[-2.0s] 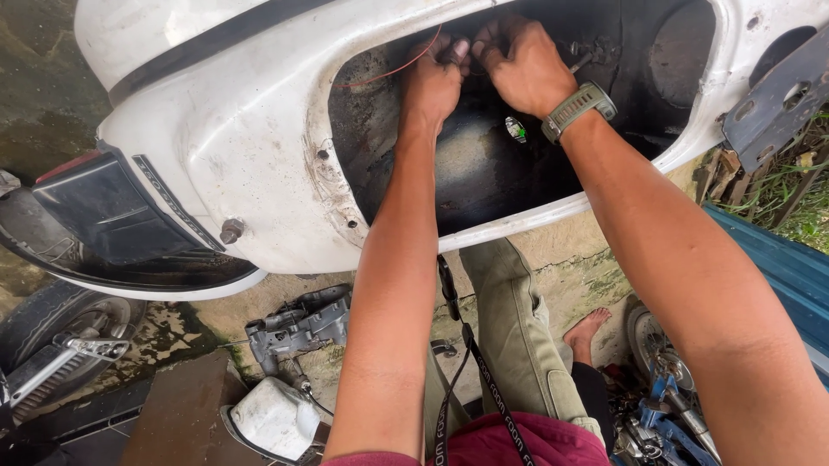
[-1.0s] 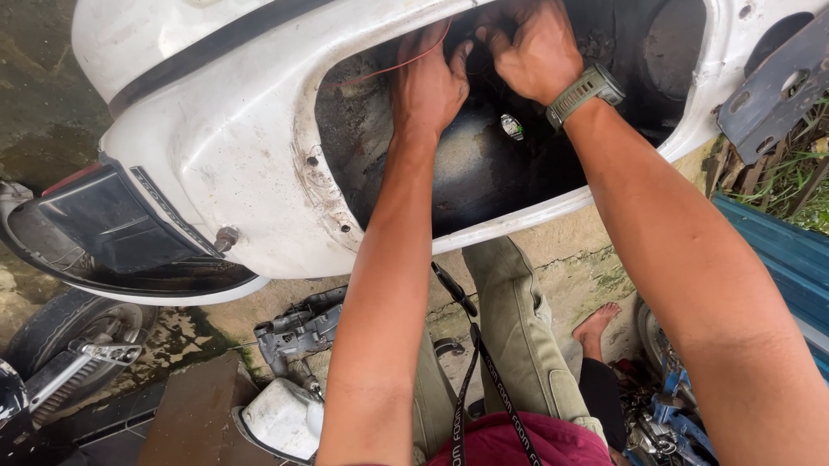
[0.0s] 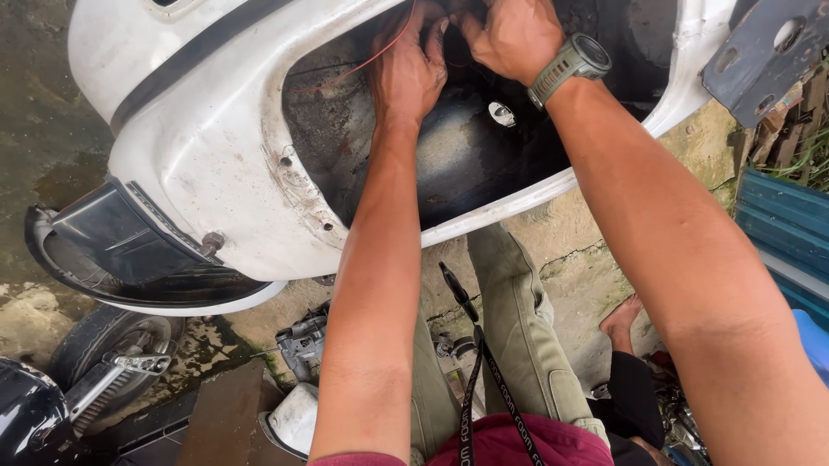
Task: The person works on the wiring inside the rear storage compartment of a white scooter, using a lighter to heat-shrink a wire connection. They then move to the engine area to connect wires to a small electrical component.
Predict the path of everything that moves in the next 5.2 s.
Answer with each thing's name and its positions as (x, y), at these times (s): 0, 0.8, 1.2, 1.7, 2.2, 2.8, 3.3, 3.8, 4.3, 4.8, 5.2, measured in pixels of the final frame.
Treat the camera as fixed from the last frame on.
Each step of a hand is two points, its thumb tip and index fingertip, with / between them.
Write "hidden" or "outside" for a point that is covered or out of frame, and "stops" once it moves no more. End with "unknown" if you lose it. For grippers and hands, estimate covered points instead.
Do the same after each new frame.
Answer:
green lighter: hidden (572, 114) (591, 138) (642, 200) (463, 35) (450, 38) (454, 36) (450, 34) (478, 12) (477, 61) (457, 47)
left hand: (438, 25)/(433, 15) (456, 32)/(462, 24) (455, 28)/(459, 21) (443, 22)/(444, 13) (433, 14)/(423, 3) (433, 20)/(425, 9) (434, 22)/(427, 17) (430, 21)/(419, 21) (427, 23)/(404, 9) (436, 24)/(424, 16) (435, 23)/(424, 11)
right hand: (463, 19)/(470, 6) (604, 154)/(605, 147) (546, 100)/(535, 98) (685, 180)/(622, 184) (491, 9)/(453, 51) (476, 16)/(446, 38) (478, 14)/(444, 37) (473, 15)/(441, 41) (447, 0)/(448, 16) outside/(468, 44) (482, 17)/(451, 41)

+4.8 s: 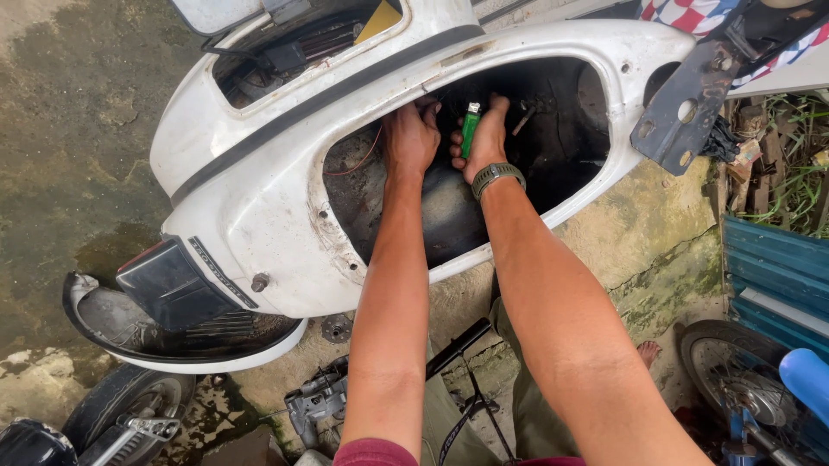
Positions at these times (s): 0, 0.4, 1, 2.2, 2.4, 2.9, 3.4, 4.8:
green lighter: (469, 132) (452, 123) (457, 125) (476, 90) (470, 101) (734, 283) (720, 304) (641, 285)
left hand: (435, 107)/(425, 102) (434, 106)/(425, 98) (434, 106)/(429, 98) (434, 108)/(418, 92) (430, 104)/(412, 88) (410, 143)/(416, 102) (454, 129)/(470, 104) (439, 129)/(435, 131)
right hand: (500, 87)/(461, 120) (470, 100)/(447, 118) (478, 96)/(449, 114) (455, 88)/(452, 98) (447, 90)/(448, 109) (692, 289)/(680, 255) (692, 298)/(681, 282) (626, 280)/(618, 269)

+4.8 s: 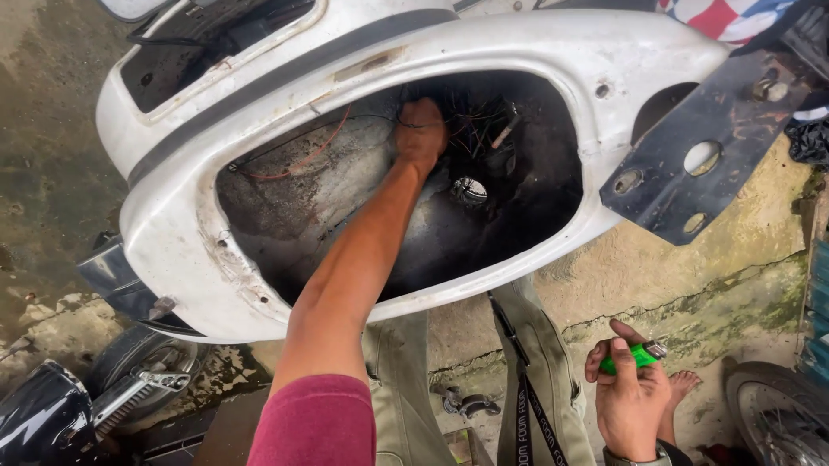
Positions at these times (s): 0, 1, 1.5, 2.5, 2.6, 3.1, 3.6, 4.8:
green lighter: (632, 357) (566, 255) (523, 254) (511, 252) (510, 255) (511, 257) (520, 263) (592, 280)
left hand: (435, 123)/(433, 124) (397, 99)/(399, 101) (413, 92)/(400, 91) (402, 101)/(409, 94) (402, 99)/(408, 93) (437, 127)/(442, 112) (440, 110)/(429, 109) (434, 116)/(421, 111)
right hand: (620, 343)/(614, 325) (532, 228)/(536, 216) (510, 218)/(516, 211) (503, 216)/(508, 205) (504, 217)/(506, 206) (501, 217)/(508, 208) (504, 221)/(519, 218) (577, 258)/(583, 235)

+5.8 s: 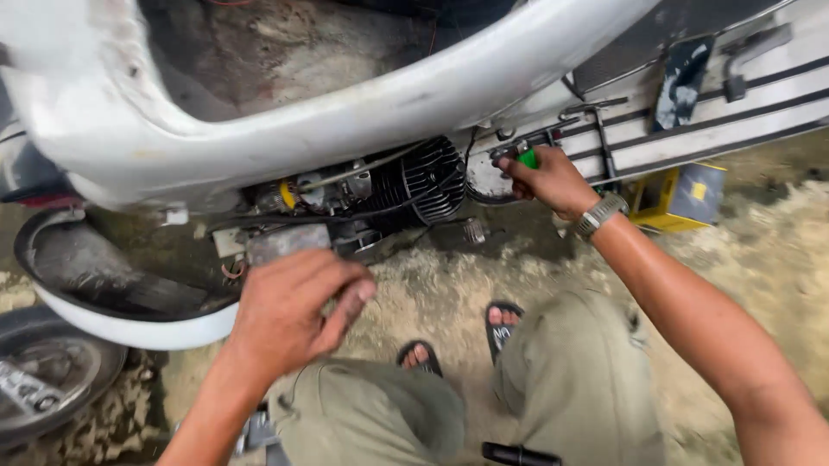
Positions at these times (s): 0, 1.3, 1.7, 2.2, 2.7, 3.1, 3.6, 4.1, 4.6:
green lighter: (525, 159) (508, 145) (504, 152) (495, 151) (492, 136) (496, 143) (493, 154) (492, 149) (512, 175)
thin black wire: (414, 201) (413, 249) (410, 249) (365, 251) (355, 222) (381, 225) (377, 233) (363, 235) (302, 281)
left hand: (365, 288)/(360, 281) (373, 270)/(366, 266) (378, 266)/(376, 265) (309, 268)/(309, 260) (284, 251)/(278, 241) (310, 245)/(318, 235) (312, 253)/(304, 242) (286, 259)/(284, 249) (215, 273)/(210, 262)
right hand: (504, 162)/(515, 180) (480, 152)/(479, 135) (480, 143)/(485, 134) (473, 146)/(476, 140) (470, 133)/(479, 127) (478, 133)/(484, 127) (474, 141)/(481, 128) (472, 139)/(475, 131) (485, 171)/(494, 154)

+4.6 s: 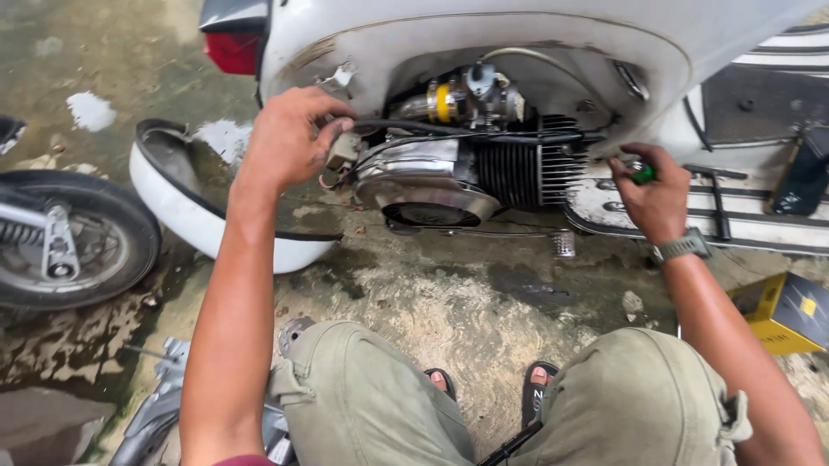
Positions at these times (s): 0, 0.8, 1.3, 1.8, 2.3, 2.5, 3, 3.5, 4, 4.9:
green lighter: (640, 172) (682, 160) (557, 180) (417, 209) (406, 226) (389, 241) (378, 231) (366, 233) (362, 221) (365, 226)
thin black wire: (447, 136) (407, 141) (379, 151) (356, 161) (370, 162) (375, 162) (372, 161) (398, 154) (414, 157) (396, 158)
left hand: (352, 125)/(353, 114) (317, 166)/(322, 159) (286, 180)/(293, 171) (303, 202)/(301, 190) (326, 205)/(322, 199) (327, 207)/(320, 201) (320, 210)/(319, 203) (324, 217)/(326, 210) (314, 198)/(332, 202) (333, 189)/(342, 191)
right hand: (612, 163)/(627, 148) (681, 167)/(660, 163) (553, 200)/(534, 182) (413, 223)/(407, 216) (402, 239)/(399, 234) (385, 253)/(381, 249) (371, 240)/(364, 237) (342, 227)/(349, 221) (339, 210)/(345, 213) (350, 210)/(348, 213)

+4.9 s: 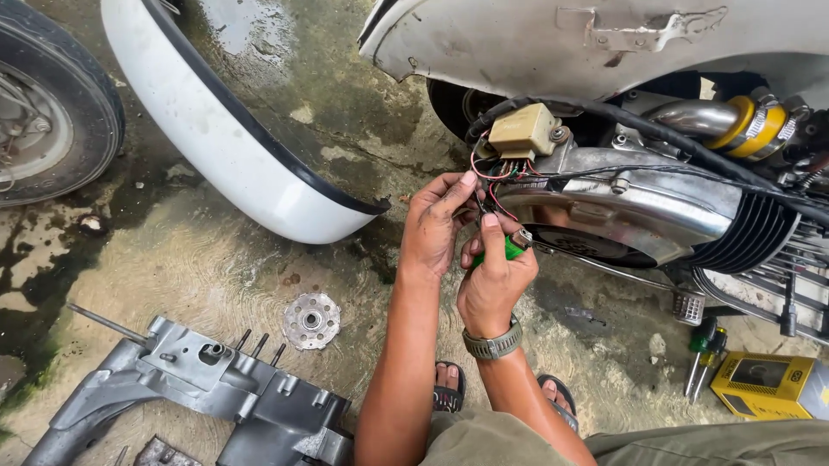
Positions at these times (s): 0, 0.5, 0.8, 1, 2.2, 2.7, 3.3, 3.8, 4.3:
green lighter: (510, 247) (520, 255) (503, 254) (511, 248) (539, 245) (507, 263) (507, 261) (522, 276) (501, 264)
left hand: (466, 176)/(475, 182) (463, 178)/(473, 183) (466, 179)/(475, 183) (473, 191)/(479, 181) (476, 192)/(481, 184) (474, 187)/(478, 180) (479, 192)/(478, 186) (480, 198)/(479, 185) (470, 187)/(480, 189)
right hand: (492, 218)/(485, 219) (500, 224)/(508, 211) (482, 218)/(494, 203) (485, 216)/(492, 211) (507, 224)/(506, 236) (493, 234)/(486, 247) (482, 227)/(491, 222) (497, 245)/(498, 233) (488, 229)/(495, 210)

